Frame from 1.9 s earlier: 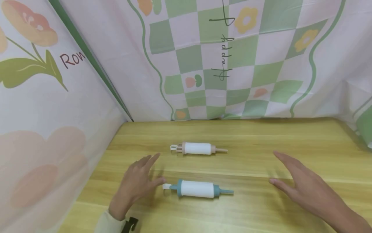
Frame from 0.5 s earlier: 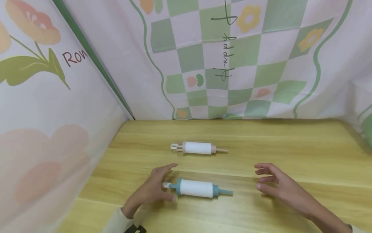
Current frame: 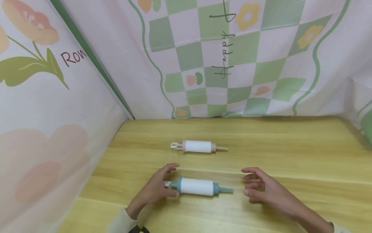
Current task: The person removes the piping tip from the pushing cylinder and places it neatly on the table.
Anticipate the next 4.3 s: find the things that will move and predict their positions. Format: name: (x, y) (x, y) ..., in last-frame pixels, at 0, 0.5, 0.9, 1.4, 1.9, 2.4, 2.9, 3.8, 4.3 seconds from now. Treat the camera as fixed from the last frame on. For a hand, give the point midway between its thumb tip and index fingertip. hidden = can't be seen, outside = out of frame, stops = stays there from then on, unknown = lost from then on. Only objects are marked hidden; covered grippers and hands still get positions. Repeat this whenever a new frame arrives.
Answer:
white cylinder with teal plunger: (195, 186) (195, 186) (195, 186) (195, 186) (195, 186) (195, 186) (199, 185) (210, 176) (216, 173)
teal screw ring: (216, 189) (216, 189) (216, 189) (216, 189) (216, 189) (216, 189) (220, 187) (234, 178) (241, 175)
teal piping tip: (226, 190) (226, 190) (226, 190) (226, 190) (226, 190) (226, 190) (231, 188) (245, 179) (252, 176)
left hand: (187, 179) (191, 184) (191, 185) (190, 185) (191, 186) (191, 187) (194, 184) (203, 175) (208, 172)
right hand: (251, 179) (242, 182) (236, 183) (229, 184) (226, 187) (224, 189) (229, 186) (243, 176) (249, 172)

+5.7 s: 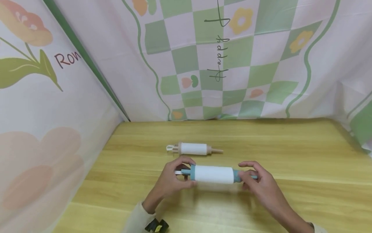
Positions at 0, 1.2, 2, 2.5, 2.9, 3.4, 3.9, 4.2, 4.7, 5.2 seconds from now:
white cylinder with teal plunger: (211, 174) (211, 175) (210, 174) (210, 174) (210, 173) (210, 174) (209, 173) (208, 173) (207, 172) (200, 170)
left hand: (204, 173) (204, 174) (202, 173) (203, 173) (202, 173) (202, 173) (201, 173) (200, 173) (199, 173) (192, 172)

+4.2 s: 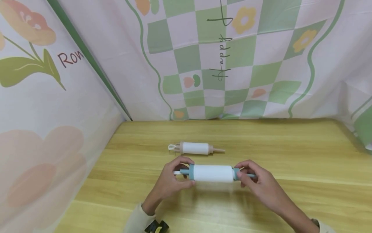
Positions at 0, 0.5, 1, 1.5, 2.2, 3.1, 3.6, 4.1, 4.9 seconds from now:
white cylinder with teal plunger: (210, 173) (210, 172) (206, 170) (198, 172) (197, 174) stops
left hand: (202, 172) (201, 172) (194, 171) (189, 172) (189, 174) (190, 176) (189, 174) (189, 165) (209, 169)

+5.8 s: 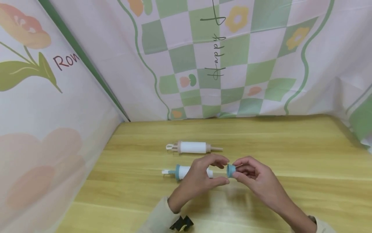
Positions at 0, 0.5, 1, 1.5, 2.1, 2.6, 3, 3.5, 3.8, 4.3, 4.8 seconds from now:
teal piping tip: hidden hidden (237, 173) (237, 172) (236, 172) (234, 171) (232, 170) (231, 168) (231, 168) (225, 169) (225, 169)
right hand: (241, 169) (241, 169) (247, 172) (250, 174) (248, 173) (245, 172) (244, 172) (243, 166) (238, 167) stops

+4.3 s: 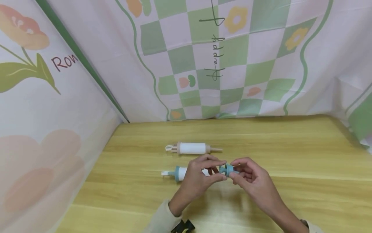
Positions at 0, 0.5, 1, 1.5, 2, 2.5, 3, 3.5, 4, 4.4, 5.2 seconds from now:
teal screw ring: (230, 170) (230, 171) (239, 171) (253, 172) (266, 176) (270, 176) (266, 177) stops
teal piping tip: (225, 170) (225, 170) (230, 171) (234, 170) (239, 171) (247, 175) stops
left hand: (234, 170) (233, 168) (234, 172) (236, 172) (241, 174) (250, 177) (250, 179) (250, 181) (250, 180) (252, 180) (249, 171)
right hand: (239, 170) (240, 170) (247, 171) (260, 171) (271, 176) (275, 176) (272, 178) (271, 180) (271, 180) (272, 179) (275, 171)

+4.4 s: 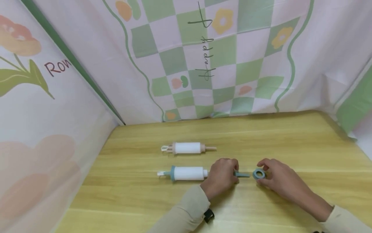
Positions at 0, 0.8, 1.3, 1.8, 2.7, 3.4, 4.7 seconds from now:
left hand: (246, 176) (242, 168) (225, 164) (211, 159) (187, 148) (176, 144) (177, 146)
right hand: (265, 174) (268, 166) (257, 158) (247, 151) (232, 140) (233, 136) (225, 143)

